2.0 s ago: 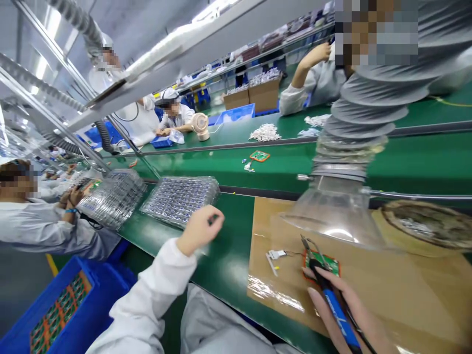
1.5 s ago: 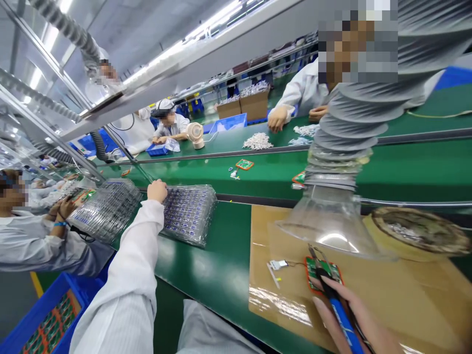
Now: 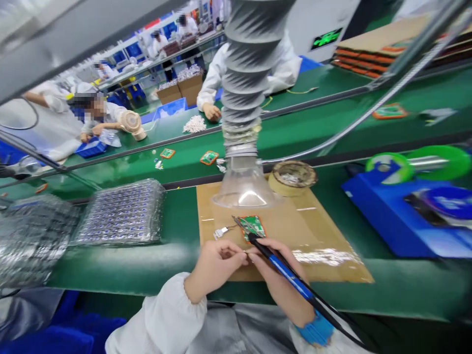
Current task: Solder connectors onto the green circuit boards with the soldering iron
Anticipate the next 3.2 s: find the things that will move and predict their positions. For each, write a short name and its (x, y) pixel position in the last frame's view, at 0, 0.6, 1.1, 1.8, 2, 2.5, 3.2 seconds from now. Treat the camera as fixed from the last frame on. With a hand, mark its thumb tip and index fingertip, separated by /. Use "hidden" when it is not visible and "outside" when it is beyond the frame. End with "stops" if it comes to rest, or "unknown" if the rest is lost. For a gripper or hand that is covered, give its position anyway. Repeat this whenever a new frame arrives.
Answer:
blue and black soldering iron: (274, 260) (282, 252) (277, 246) (282, 247) (303, 253) (295, 256) (294, 256)
left hand: (251, 258)/(247, 262) (249, 240)/(249, 245) (247, 238)/(247, 244) (241, 229)/(242, 235) (236, 226)/(238, 233) stops
right hand: (253, 253)/(258, 243) (256, 239)/(263, 230) (253, 235)/(258, 227) (258, 234)/(263, 226) (280, 242)/(277, 235) (275, 246)/(274, 241) (273, 245)/(274, 243)

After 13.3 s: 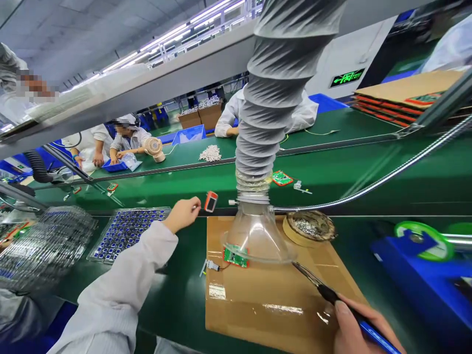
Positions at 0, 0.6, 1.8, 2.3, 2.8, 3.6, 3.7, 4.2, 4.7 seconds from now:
blue and black soldering iron: (353, 315) (351, 322) (273, 289) (279, 304) (294, 309) (293, 306) (301, 307) (317, 313) (311, 313)
green circuit board with orange rim: (236, 255) (239, 257) (252, 277) (250, 276) (255, 273) (258, 271) stops
green circuit board with orange rim: (211, 202) (220, 223) stops
small blue connector: hidden hidden hidden hidden (235, 287) (239, 282) (238, 276) (240, 270) (240, 271)
left hand: (199, 209)/(200, 210) (222, 263)/(227, 256) (157, 223)/(161, 220) (158, 215)/(158, 217) (242, 277)/(238, 278) (253, 281)/(254, 290) (251, 277)/(252, 285) (245, 272)/(247, 283) (244, 272)/(244, 281)
right hand: (337, 299)/(337, 299) (320, 303)/(322, 295) (263, 291)/(260, 270) (264, 292)/(260, 273) (271, 291)/(270, 273) (265, 286)/(269, 275) (274, 289)/(277, 278) (293, 297)/(290, 295) (289, 298)/(288, 296)

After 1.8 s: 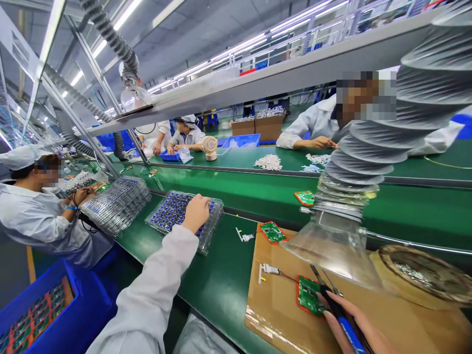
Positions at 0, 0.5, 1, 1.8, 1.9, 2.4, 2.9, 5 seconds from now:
blue and black soldering iron: (342, 320) (351, 339) (381, 352) (383, 346) (396, 353) outside outside hidden
green circuit board with orange rim: (311, 295) (311, 292) (323, 290) (335, 285) (338, 290) (337, 293) (335, 289) (281, 185)
left hand: (208, 206)/(211, 206) (210, 200)/(209, 203) (309, 285)/(299, 286) (317, 297)/(317, 307) (312, 293)/(313, 302) (302, 287)/(304, 298) (300, 286)/(300, 295) (242, 188)/(237, 187)
right hand: (327, 315)/(324, 293) (329, 316)/(324, 296) (343, 318)/(343, 299) (337, 307)/(345, 299) (350, 316)/(356, 307) (381, 338)/(375, 335) (372, 337)/(370, 335) unknown

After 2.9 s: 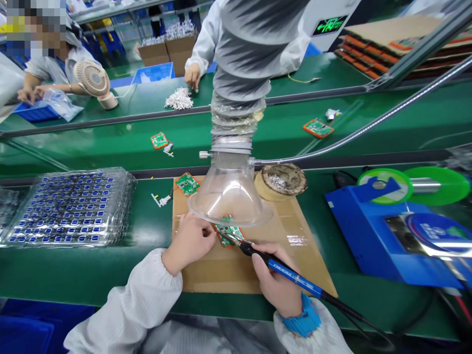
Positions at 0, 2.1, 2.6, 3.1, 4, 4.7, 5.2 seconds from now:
blue and black soldering iron: (273, 264) hidden (333, 249) (334, 255) (290, 261) (254, 254) (240, 254)
green circuit board with orange rim: (229, 234) (51, 156) stops
green circuit board with orange rim: (159, 141) hidden hidden (152, 226) (215, 234) (221, 237) (218, 237)
left hand: (210, 232)/(209, 242) (144, 147)/(139, 147) (134, 152)/(129, 150) (142, 225)/(131, 220) (203, 244)/(217, 226) (210, 236)/(213, 227) (98, 188)/(104, 183)

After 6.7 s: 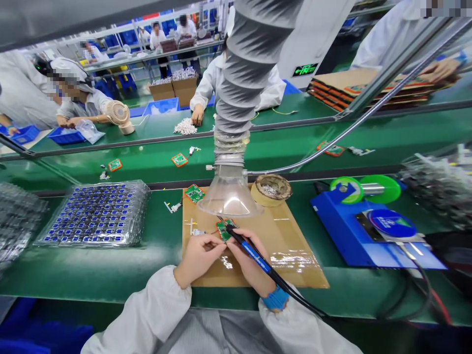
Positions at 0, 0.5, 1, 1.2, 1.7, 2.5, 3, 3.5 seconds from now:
blue and black soldering iron: (252, 253) (252, 252) (277, 253) (273, 256) (265, 256) (264, 257) (264, 257) (274, 257)
small blue connector: (209, 246) (211, 249) (209, 231) stops
left hand: (226, 246)/(226, 249) (226, 246)/(225, 256) (215, 231)/(214, 238) stops
right hand: (229, 241)/(233, 233) (230, 244)/(233, 234) (260, 244)/(258, 239) (256, 247)/(253, 246) (249, 247)/(247, 245) (248, 249)/(247, 246) (248, 249)/(248, 247) (256, 248)/(255, 246)

